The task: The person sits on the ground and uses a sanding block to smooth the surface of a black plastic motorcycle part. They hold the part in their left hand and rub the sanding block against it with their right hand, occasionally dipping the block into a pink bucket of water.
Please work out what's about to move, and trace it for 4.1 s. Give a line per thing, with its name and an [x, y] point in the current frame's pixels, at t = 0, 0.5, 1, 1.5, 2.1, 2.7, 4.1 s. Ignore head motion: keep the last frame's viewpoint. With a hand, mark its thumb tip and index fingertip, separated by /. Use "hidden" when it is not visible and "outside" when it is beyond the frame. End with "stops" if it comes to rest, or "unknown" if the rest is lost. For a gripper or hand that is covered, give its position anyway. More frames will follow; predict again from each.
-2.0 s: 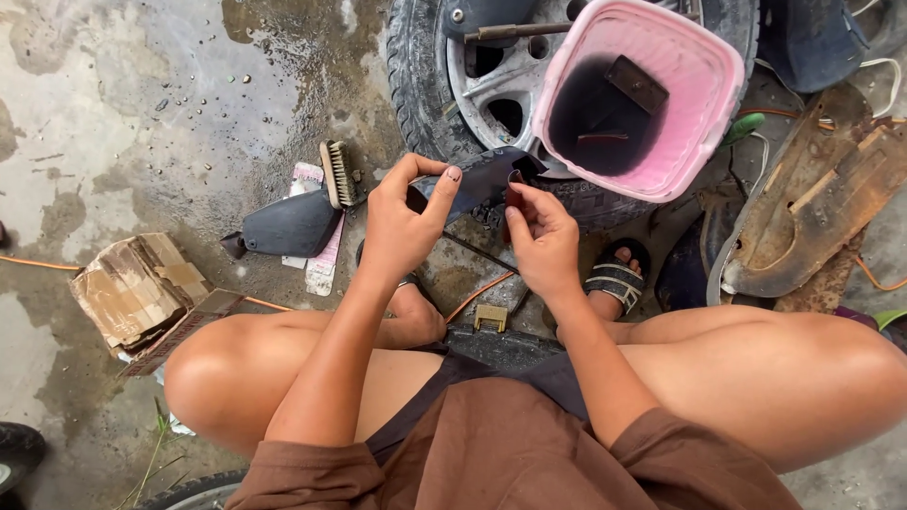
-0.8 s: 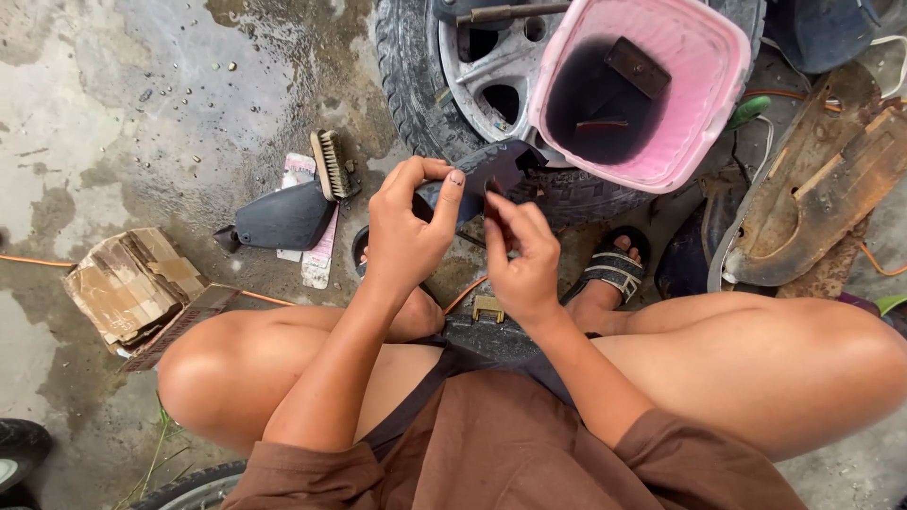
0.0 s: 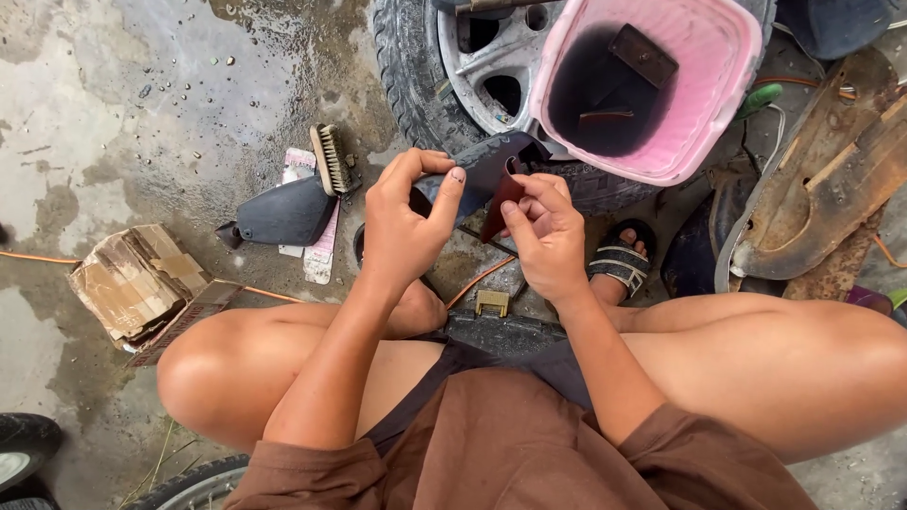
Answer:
reddish-brown sanding pad: [502, 205] [503, 213] [493, 205] [501, 204] [515, 173] [521, 177] [513, 193]
left hand: [454, 166]/[452, 170] [456, 175]/[452, 176] [447, 174]/[448, 169] [437, 168]/[445, 165] [450, 176]/[453, 174] [440, 176]/[442, 176] [450, 186]/[456, 165]
right hand: [508, 203]/[508, 178] [506, 205]/[505, 186] [499, 205]/[492, 191] [504, 212]/[498, 199] [514, 203]/[498, 189] [532, 189]/[517, 182] [521, 219]/[501, 200]

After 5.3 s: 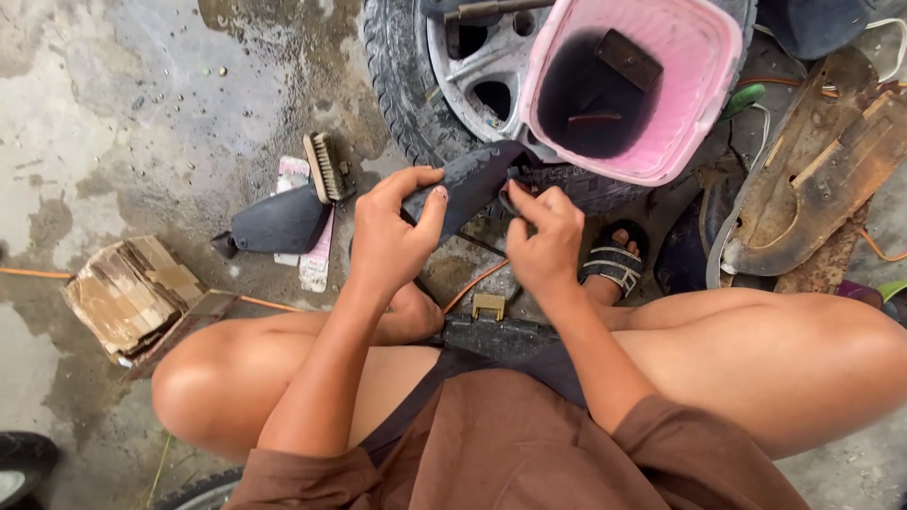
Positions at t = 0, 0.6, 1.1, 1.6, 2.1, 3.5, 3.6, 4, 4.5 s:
reddish-brown sanding pad: [510, 194] [471, 222] [526, 189] [505, 188] [474, 209] [506, 186] [475, 206] [492, 198] [478, 219]
left hand: [436, 188]/[444, 170] [441, 197]/[446, 180] [416, 185]/[429, 168] [431, 181]/[446, 166] [440, 171]/[459, 169] [434, 170]/[456, 170] [442, 174]/[461, 174] [446, 183]/[462, 181] [460, 195]/[467, 198]
right hand: [528, 220]/[507, 190] [488, 248]/[466, 217] [530, 207]/[519, 171] [518, 215]/[501, 182] [494, 229]/[459, 206] [526, 203]/[502, 178] [502, 224]/[472, 197] [513, 215]/[486, 188] [504, 235]/[472, 205]

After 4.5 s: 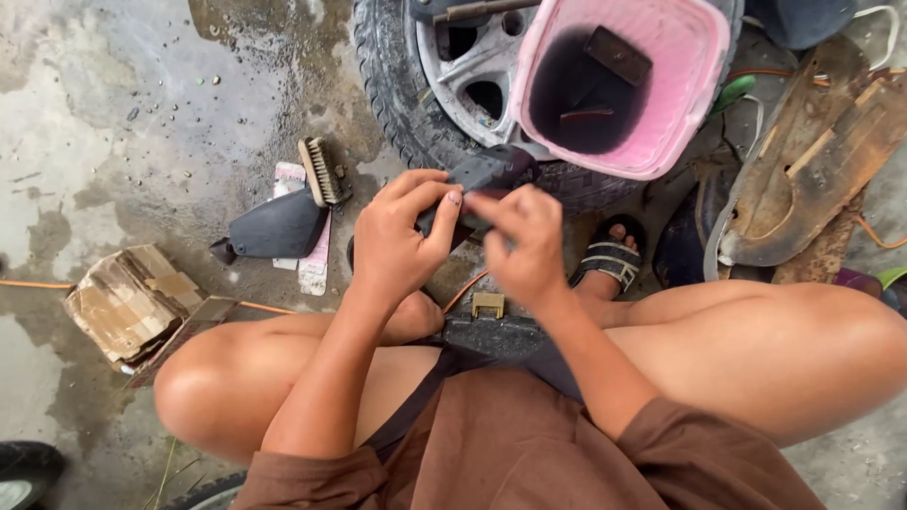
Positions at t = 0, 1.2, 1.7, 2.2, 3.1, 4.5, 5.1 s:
reddish-brown sanding pad: [473, 217] [497, 183] [518, 178] [503, 190] [499, 188] [470, 206] [524, 176]
left hand: [453, 192]/[461, 195] [437, 188]/[455, 186] [438, 186]/[458, 188] [435, 184]/[454, 184] [442, 188]/[462, 185] [439, 189]/[456, 183] [428, 186]/[437, 182]
right hand: [500, 231]/[467, 202] [520, 201]/[492, 176] [534, 195]/[510, 169] [521, 202]/[493, 177] [520, 207]/[495, 180] [496, 231]/[466, 194] [523, 192]/[524, 151]

